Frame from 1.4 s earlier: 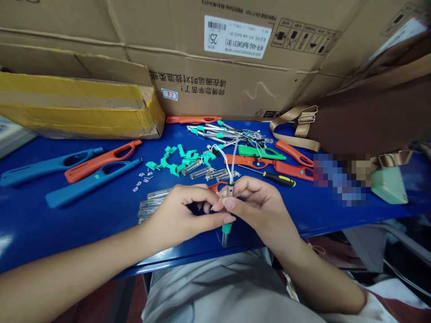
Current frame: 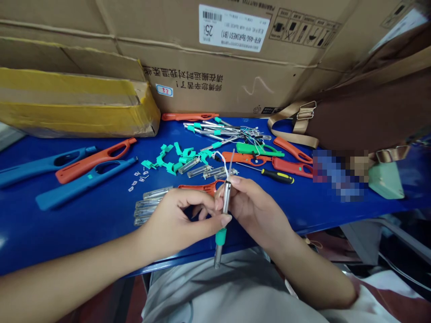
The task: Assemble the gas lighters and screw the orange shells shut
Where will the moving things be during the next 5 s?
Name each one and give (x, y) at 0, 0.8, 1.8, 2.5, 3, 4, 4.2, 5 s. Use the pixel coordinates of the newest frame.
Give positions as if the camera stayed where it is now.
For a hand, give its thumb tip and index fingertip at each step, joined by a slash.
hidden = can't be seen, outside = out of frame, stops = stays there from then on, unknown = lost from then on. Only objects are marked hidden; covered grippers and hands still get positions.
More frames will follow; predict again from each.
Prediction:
metal nozzle tube with green collar and white wires: (224, 218) (222, 211) (223, 209) (220, 199) (212, 200) (211, 194) stops
left hand: (226, 218)/(221, 222) (223, 215)/(223, 214) (225, 207)/(232, 215) (222, 209)/(225, 205) (215, 206)/(218, 203) (207, 197)/(215, 193) stops
right hand: (227, 176)/(220, 206) (233, 177)/(224, 191) (237, 179)/(220, 176) (232, 182)/(235, 183) (235, 181)/(240, 191) (241, 186)/(235, 188) (238, 184)/(234, 189) (241, 187)/(235, 190)

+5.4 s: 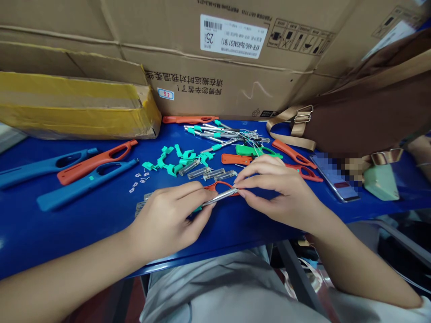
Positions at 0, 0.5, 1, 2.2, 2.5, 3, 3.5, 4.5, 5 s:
metal nozzle tube with green collar and white wires: (214, 199) (214, 200) (217, 199) (225, 199) (223, 201) stops
left hand: (211, 205)/(218, 200) (211, 205)/(220, 201) (219, 205)/(225, 207) (226, 200)/(229, 216) (226, 198)/(232, 217) (227, 201)/(231, 220) (226, 200)/(231, 219) (229, 204)/(231, 217) (228, 206)/(230, 216)
right hand: (242, 191)/(237, 194) (248, 187)/(243, 192) (247, 187)/(242, 189) (251, 187)/(251, 189) (252, 186)/(252, 188) (256, 186)/(245, 183) (250, 188)/(248, 192) (250, 195)/(245, 196) (249, 197)/(247, 199)

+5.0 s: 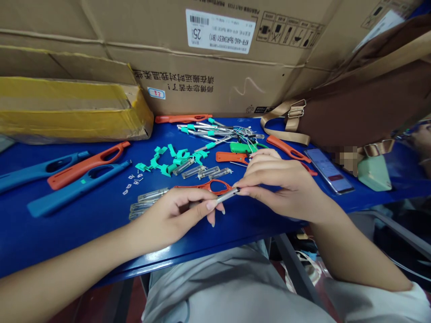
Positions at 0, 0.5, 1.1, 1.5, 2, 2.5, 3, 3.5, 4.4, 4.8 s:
left hand: (220, 204)/(224, 214) (218, 201)/(224, 213) (218, 203)/(225, 214) (218, 209)/(220, 223) (220, 205)/(228, 218) (221, 199)/(226, 208) (222, 207)/(230, 218) (221, 203)/(227, 212) (211, 206)/(220, 197) (214, 199)/(218, 192)
right hand: (240, 193)/(238, 196) (242, 199)/(235, 192) (243, 194)/(241, 184) (242, 197)/(237, 194) (244, 198)/(234, 192) (247, 201)/(232, 185) (250, 204)/(236, 188) (247, 202)/(231, 186) (237, 192)/(229, 182) (225, 200)/(222, 196)

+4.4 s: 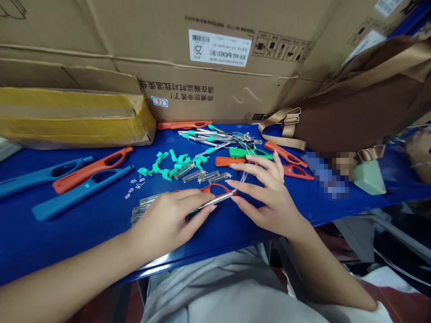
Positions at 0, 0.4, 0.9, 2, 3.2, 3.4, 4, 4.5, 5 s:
metal nozzle tube with green collar and white wires: (211, 202) (211, 198) (238, 200) (256, 194) (250, 191) (248, 192) (246, 194) (250, 190) (251, 189)
open orange lighter shell half: (204, 190) (204, 190) (213, 197) (212, 196) (226, 194) (225, 196) (220, 197) (210, 194) (204, 194)
left hand: (211, 209)/(220, 200) (214, 202)/(218, 196) (220, 207)/(221, 199) (220, 184)/(217, 160) (230, 193)/(234, 195) (228, 194)/(232, 197) (229, 202)/(231, 199) (216, 206)/(214, 197) (202, 213)/(195, 196)
right hand: (236, 195)/(228, 186) (224, 203)/(221, 199) (234, 187)/(228, 188) (249, 189)/(239, 189) (245, 192)/(236, 191) (243, 193)/(235, 194) (243, 194)/(236, 196) (244, 193)/(235, 188) (240, 204)/(228, 193)

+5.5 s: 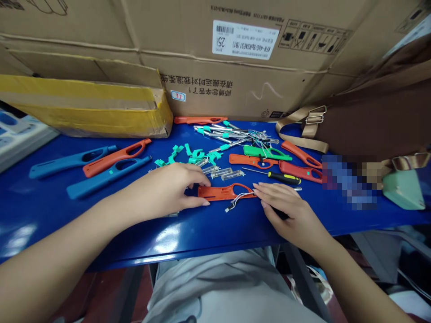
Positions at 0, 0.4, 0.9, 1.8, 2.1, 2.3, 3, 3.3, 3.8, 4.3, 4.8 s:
left hand: (208, 201)/(209, 189) (206, 205)/(209, 189) (204, 199)/(207, 190) (207, 198)/(208, 189) (208, 198)/(208, 190) (208, 198)/(208, 189) (205, 199)/(207, 190) (203, 198)/(207, 190) (218, 203)/(220, 191) (228, 203)/(222, 199) (223, 191)/(222, 191)
right hand: (264, 202)/(251, 194) (265, 202)/(252, 195) (265, 203)/(252, 191) (278, 197)/(271, 183) (283, 192)/(276, 188) (282, 189)/(275, 188) (257, 212)/(248, 189) (257, 211)/(248, 189) (240, 197)/(237, 198) (235, 194)/(238, 192) (245, 190)/(243, 188)

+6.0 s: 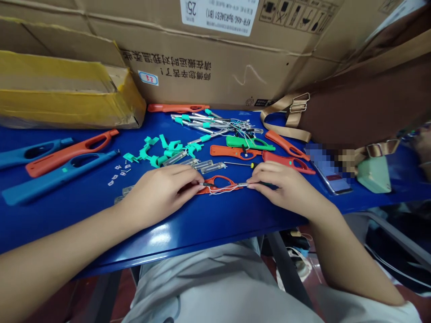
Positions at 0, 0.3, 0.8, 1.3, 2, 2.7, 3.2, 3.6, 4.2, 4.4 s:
right hand: (252, 185)/(247, 188) (250, 186)/(245, 189) (247, 186)/(248, 190) (232, 194)/(225, 186) (230, 189)/(224, 192) (234, 185)/(233, 185) (233, 193)/(230, 196) (231, 192)/(228, 198) (214, 183)/(211, 181) (213, 184)/(211, 183)

